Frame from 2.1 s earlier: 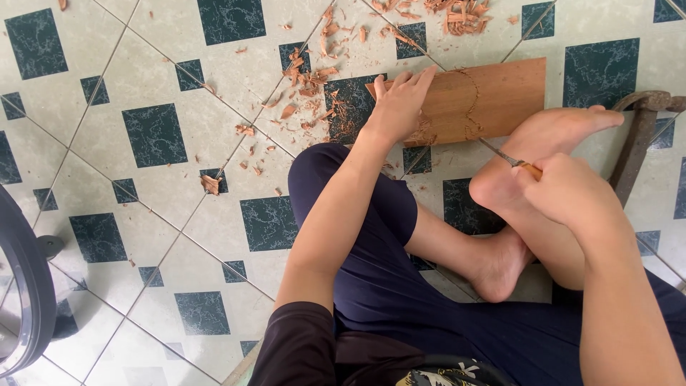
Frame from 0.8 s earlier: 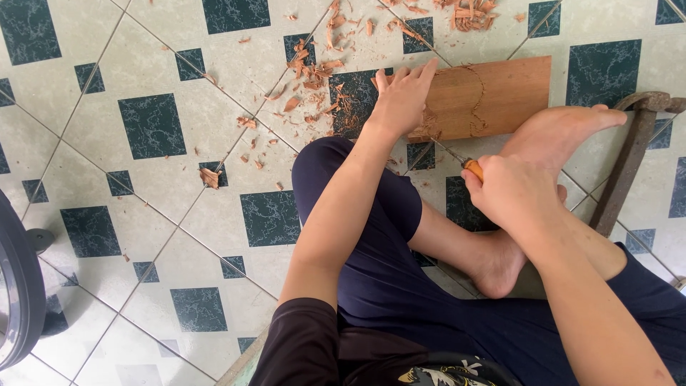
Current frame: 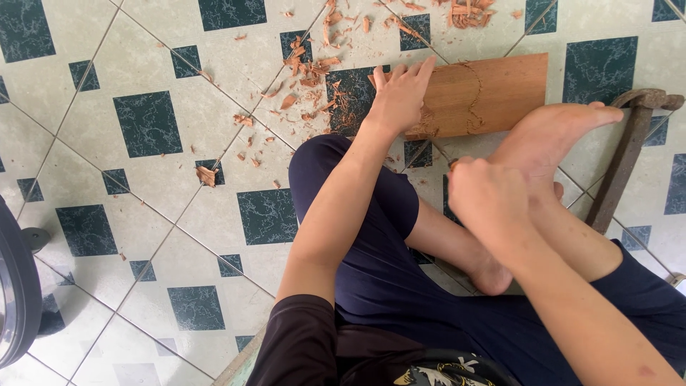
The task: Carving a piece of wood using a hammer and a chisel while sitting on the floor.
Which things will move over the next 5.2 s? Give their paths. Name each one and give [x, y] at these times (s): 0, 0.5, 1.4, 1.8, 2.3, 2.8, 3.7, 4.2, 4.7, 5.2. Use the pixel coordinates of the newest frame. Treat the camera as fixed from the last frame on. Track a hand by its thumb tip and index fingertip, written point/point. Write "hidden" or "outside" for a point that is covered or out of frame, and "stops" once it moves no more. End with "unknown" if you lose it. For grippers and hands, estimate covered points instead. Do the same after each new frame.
chisel with orange wooden handle: [451, 162] [462, 152] [473, 163] [459, 171] [464, 169] [459, 176] [453, 177] [461, 174] [450, 178] [444, 180]
right hand: [459, 175]/[472, 182] [471, 156]/[483, 174] [476, 176]/[491, 182] [472, 182]/[483, 180] [464, 182]/[483, 184] [460, 189]/[476, 187] [456, 194]/[472, 192] [455, 193]/[475, 195] [445, 193]/[461, 203] [440, 189]/[440, 201]

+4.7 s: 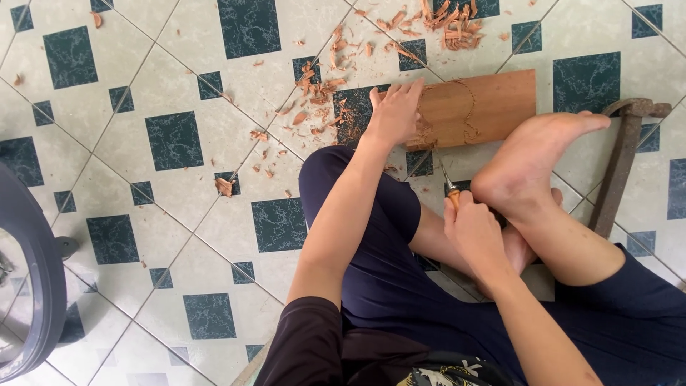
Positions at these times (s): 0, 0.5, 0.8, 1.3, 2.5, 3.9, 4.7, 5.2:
chisel with orange wooden handle: [451, 189] [445, 190] [446, 193] [458, 185] [464, 153] [468, 149] [461, 152] [467, 149]
right hand: [447, 203]/[463, 213] [441, 199]/[443, 212] [442, 201]/[446, 216] [463, 192]/[462, 216] [477, 151]/[481, 151] [496, 126]/[535, 134] [469, 143]/[460, 156] [497, 124]/[565, 124]

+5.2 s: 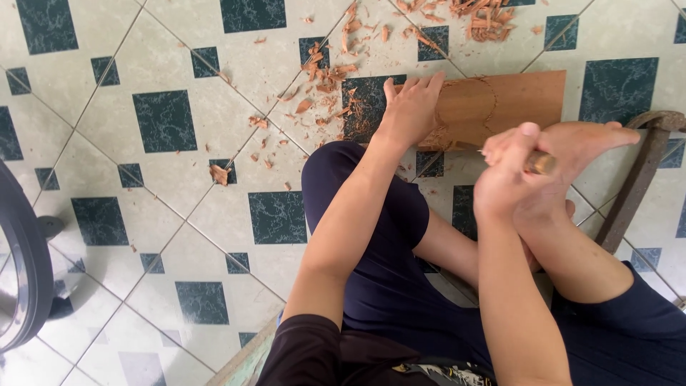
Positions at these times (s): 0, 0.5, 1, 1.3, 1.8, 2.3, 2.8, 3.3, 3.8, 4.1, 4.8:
chisel with orange wooden handle: [495, 154] [495, 152] [495, 143] [491, 148] [498, 136] [495, 124] [497, 134] [494, 169] [607, 209] [624, 178] [590, 181]
left hand: [435, 113]/[437, 69] [429, 109]/[436, 71] [420, 108]/[437, 78] [431, 111]/[436, 71] [430, 108]/[438, 73] [431, 105]/[439, 71] [432, 98]/[438, 72] [452, 92]/[448, 64] [349, 94]/[330, 91] [350, 147]/[348, 134] [444, 180]/[444, 176]
right hand: [535, 130]/[614, 138] [514, 123]/[497, 147] [518, 110]/[494, 143] [517, 118]/[502, 138] [530, 108]/[512, 120] [520, 83]/[512, 108] [533, 101]/[580, 120] [533, 150]/[568, 145] [654, 239]/[630, 215] [633, 217]/[644, 193] [590, 209]/[597, 186]

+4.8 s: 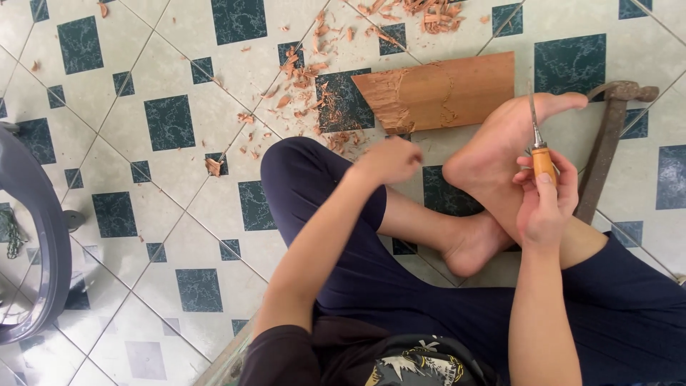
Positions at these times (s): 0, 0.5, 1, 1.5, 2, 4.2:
chisel with orange wooden handle: [539, 146] [552, 143] [552, 148] [559, 143] [564, 147] [573, 158]
left hand: [410, 163]/[412, 160] [363, 142]/[359, 143] [369, 148]/[370, 147] [341, 103]/[332, 133] [298, 151]/[287, 130] [494, 255]/[470, 221]
right hand: [543, 173]/[548, 151] [555, 173]/[560, 151] [555, 176]/[561, 154] [562, 175]/[567, 151] [569, 177]/[572, 154] [559, 190]/[579, 173]

